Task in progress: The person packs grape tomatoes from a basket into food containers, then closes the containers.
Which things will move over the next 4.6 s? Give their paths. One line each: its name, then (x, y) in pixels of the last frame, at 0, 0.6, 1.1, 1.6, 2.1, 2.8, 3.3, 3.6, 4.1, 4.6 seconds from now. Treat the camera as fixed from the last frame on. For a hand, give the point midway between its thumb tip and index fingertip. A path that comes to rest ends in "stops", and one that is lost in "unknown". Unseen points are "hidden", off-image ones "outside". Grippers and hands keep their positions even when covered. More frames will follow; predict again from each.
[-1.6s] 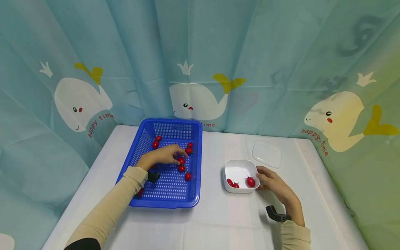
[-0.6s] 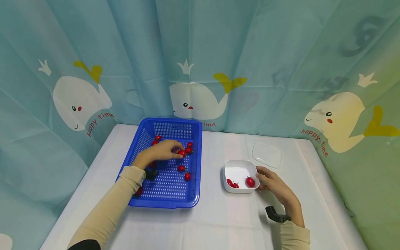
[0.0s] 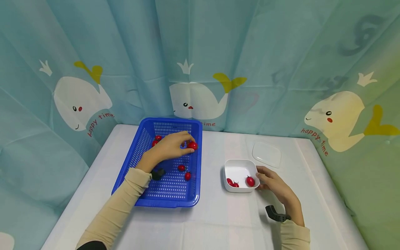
red grape tomato: (193, 146) (216, 148) (230, 151) (246, 159) (245, 170) (243, 177) (238, 177) (241, 180) stops
left hand: (194, 149) (217, 151) (231, 155) (246, 162) (245, 171) (243, 179) (238, 178) (237, 177) (239, 163) (210, 143)

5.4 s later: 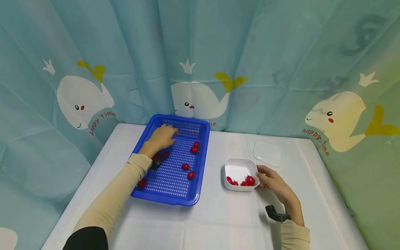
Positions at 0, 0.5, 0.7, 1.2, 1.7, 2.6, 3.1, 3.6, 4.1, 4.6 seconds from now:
red grape tomato: hidden hidden hidden hidden hidden hidden hidden (158, 142) (165, 142) (186, 147)
left hand: (176, 138) (166, 142) (163, 143) (156, 143) (156, 144) (156, 144) (155, 146) (158, 143) (165, 142) (186, 147)

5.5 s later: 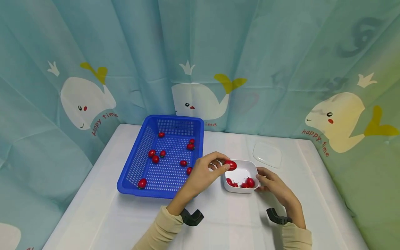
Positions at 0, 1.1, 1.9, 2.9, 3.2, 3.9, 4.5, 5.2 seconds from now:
red grape tomato: (231, 165) (244, 178) (245, 182) (243, 182) hidden hidden hidden (240, 179)
left hand: (230, 163) (246, 177) (248, 183) (247, 183) (244, 179) (244, 177) (245, 180) (249, 191)

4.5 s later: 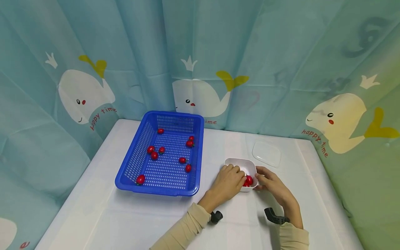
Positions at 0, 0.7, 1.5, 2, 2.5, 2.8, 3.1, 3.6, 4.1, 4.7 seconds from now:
red grape tomato: (141, 179) (141, 179) (141, 179) (141, 179) (141, 179) (141, 179) (142, 179) (143, 179) (145, 177) (149, 168)
left hand: (244, 179) (248, 190) (208, 195) (173, 182) (156, 179) (149, 180) (145, 181) (143, 182) (146, 181) (151, 170)

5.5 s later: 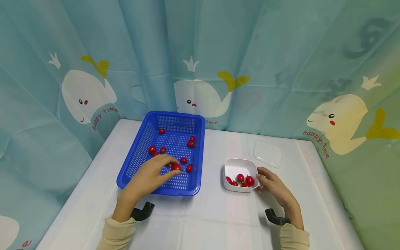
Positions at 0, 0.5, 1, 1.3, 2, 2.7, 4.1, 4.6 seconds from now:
red grape tomato: (176, 167) (201, 170) (224, 179) (233, 179) (238, 175) (236, 176) hidden hidden
left hand: (179, 170) (203, 172) (227, 180) (236, 180) (241, 175) (237, 179) (238, 177) (246, 181)

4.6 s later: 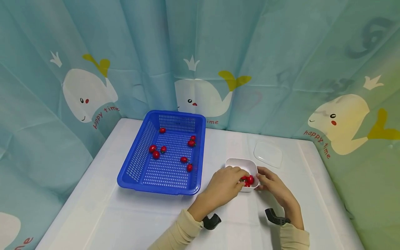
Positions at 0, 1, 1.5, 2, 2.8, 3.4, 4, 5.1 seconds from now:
red grape tomato: (184, 160) (184, 160) (184, 160) (184, 160) (184, 160) (184, 158) (187, 152) (222, 159)
left hand: (246, 181) (209, 141) (194, 143) (187, 156) (183, 161) (183, 159) (187, 152) (222, 160)

